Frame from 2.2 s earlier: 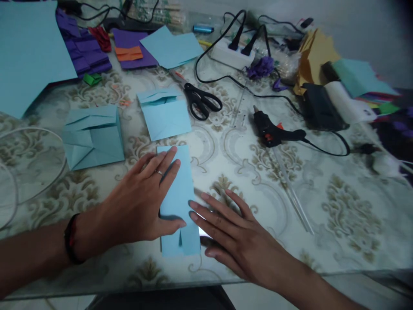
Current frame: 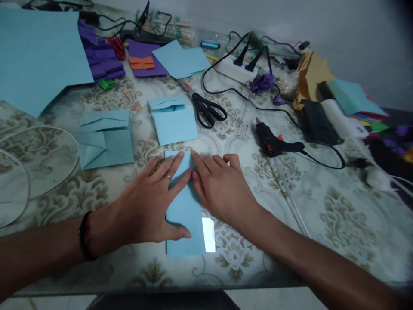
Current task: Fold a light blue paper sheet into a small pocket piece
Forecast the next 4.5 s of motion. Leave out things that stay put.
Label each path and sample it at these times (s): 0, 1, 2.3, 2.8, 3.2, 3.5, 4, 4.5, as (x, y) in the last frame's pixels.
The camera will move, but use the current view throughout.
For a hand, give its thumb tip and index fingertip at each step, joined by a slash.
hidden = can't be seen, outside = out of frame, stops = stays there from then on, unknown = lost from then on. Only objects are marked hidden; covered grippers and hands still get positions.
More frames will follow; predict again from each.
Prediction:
light blue folded paper sheet: (184, 204) (182, 205) (182, 212) (183, 214) (188, 198) (180, 191) (189, 204) (186, 207)
left hand: (187, 235)/(190, 172) (188, 218)/(200, 178) (170, 198)/(169, 182) unknown
right hand: (194, 172)/(193, 152) (205, 249)/(203, 247) (194, 204)/(192, 190) (190, 197)/(186, 198) (214, 187)/(210, 190) (234, 169)/(229, 167) (205, 188)/(200, 193) (202, 192)/(195, 196)

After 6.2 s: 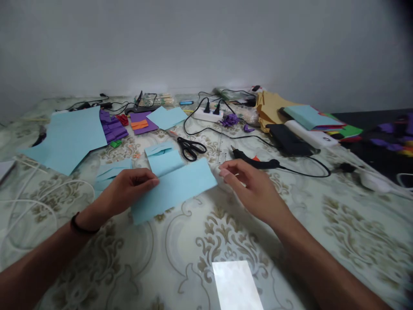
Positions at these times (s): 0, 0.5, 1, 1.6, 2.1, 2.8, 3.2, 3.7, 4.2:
light blue folded paper sheet: (174, 189) (182, 233) (182, 239) (185, 245) (179, 238) (172, 239) (173, 244) (172, 243) (173, 237)
left hand: (160, 181)/(155, 189) (182, 208)/(181, 212) (179, 205)/(183, 204) (174, 206)/(182, 208) (182, 213)/(180, 215) (184, 221)/(164, 232) (183, 215)/(163, 230) (181, 211)/(164, 228) (183, 218)/(178, 224)
right hand: (220, 174)/(217, 175) (187, 213)/(189, 224) (187, 209)/(190, 213) (191, 206)/(187, 205) (187, 211)/(193, 210) (185, 210)/(198, 225) (186, 210)/(201, 227) (188, 208)/(194, 223) (185, 210)/(190, 224)

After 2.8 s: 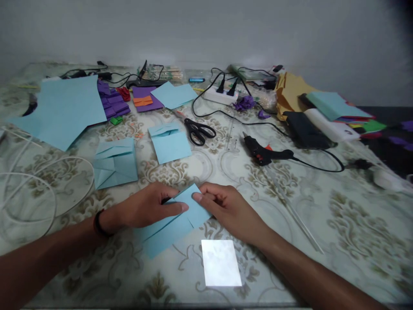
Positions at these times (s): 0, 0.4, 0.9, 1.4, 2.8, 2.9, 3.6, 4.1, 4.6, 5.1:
light blue folded paper sheet: (176, 222) (177, 227) (176, 225) (176, 220) (201, 232) (203, 233) (201, 230) (202, 241) (203, 238) (177, 224)
left hand: (188, 205)/(167, 214) (188, 200)/(166, 213) (187, 195)/(167, 210) (187, 202)/(181, 207) (187, 198)/(183, 210) (186, 197)/(185, 207) (184, 197)/(178, 211) (189, 211)/(185, 215) (181, 206)/(172, 207) (184, 193)/(177, 198)
right hand: (192, 195)/(203, 210) (193, 194)/(207, 212) (194, 192)/(198, 208) (191, 194)/(194, 208) (187, 210)/(193, 206) (188, 209)/(194, 205) (193, 215)/(207, 211) (192, 220)/(200, 222) (196, 221)/(206, 220) (189, 210)/(203, 210)

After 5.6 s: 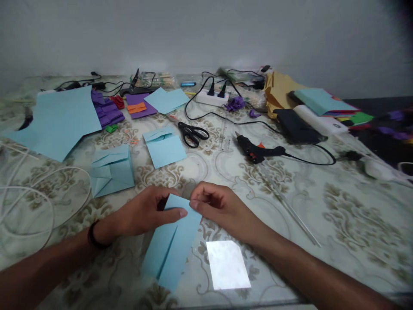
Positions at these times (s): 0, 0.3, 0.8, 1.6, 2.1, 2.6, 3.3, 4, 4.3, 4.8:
light blue folded paper sheet: (172, 241) (176, 251) (170, 234) (180, 224) (174, 227) (178, 238) (172, 223) (174, 207) (177, 206) (182, 211)
left hand: (186, 212)/(182, 216) (185, 209)/(184, 220) (177, 194)/(173, 205) (175, 184)/(169, 191) (180, 212)/(165, 224) (173, 222)/(157, 228) (184, 207)/(166, 214) (172, 176)/(169, 174) (175, 185)/(169, 175) (179, 206)/(176, 187)
right hand: (187, 203)/(195, 207) (187, 213)/(191, 213) (195, 199)/(198, 196) (196, 192)/(200, 195) (186, 202)/(189, 206) (191, 226)/(189, 225) (186, 201)/(191, 203) (186, 223)/(165, 213) (188, 217)/(175, 216) (188, 222)/(195, 221)

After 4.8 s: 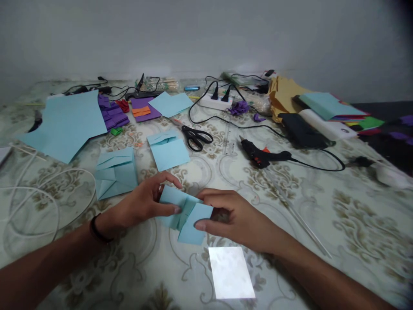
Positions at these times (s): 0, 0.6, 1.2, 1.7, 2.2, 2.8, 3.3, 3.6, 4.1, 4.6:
light blue folded paper sheet: (186, 215) (187, 216) (192, 231) (191, 231) (190, 231) (192, 237) (184, 207) (203, 221) (201, 241) (198, 239)
left hand: (183, 210)/(179, 191) (186, 202)/(183, 210) (191, 219)/(167, 228) (189, 211)/(164, 225) (188, 207)/(181, 218) (188, 211)/(184, 221) (173, 185)/(166, 195) (191, 220)/(182, 225) (191, 219)/(176, 235) (187, 213)/(168, 229)
right hand: (192, 227)/(199, 226) (192, 207)/(192, 199) (191, 205)/(195, 216) (191, 203)/(191, 211) (191, 207)/(190, 216) (195, 218)/(198, 220) (202, 199)/(204, 199) (192, 207)/(198, 211) (190, 222)/(193, 218) (196, 222)/(197, 219)

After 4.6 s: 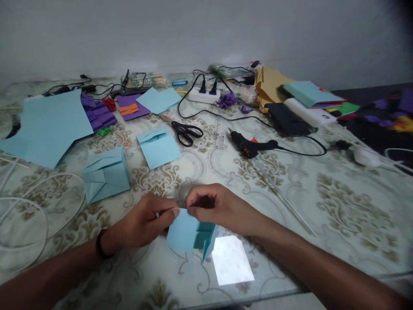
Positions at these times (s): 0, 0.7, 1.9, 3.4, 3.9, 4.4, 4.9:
light blue folded paper sheet: (191, 233) (190, 236) (177, 234) (173, 238) (179, 231) (186, 207) (183, 194)
left hand: (179, 209)/(162, 227) (182, 210)/(178, 218) (181, 213)/(172, 221) (180, 209)/(176, 210) (175, 214)/(173, 214) (171, 191)/(172, 204) (174, 194)/(176, 199)
right hand: (188, 217)/(190, 213) (182, 223)/(189, 220) (178, 214)/(189, 215) (181, 213)/(188, 216) (188, 206)/(193, 210) (199, 182)/(206, 188) (197, 186)/(200, 184)

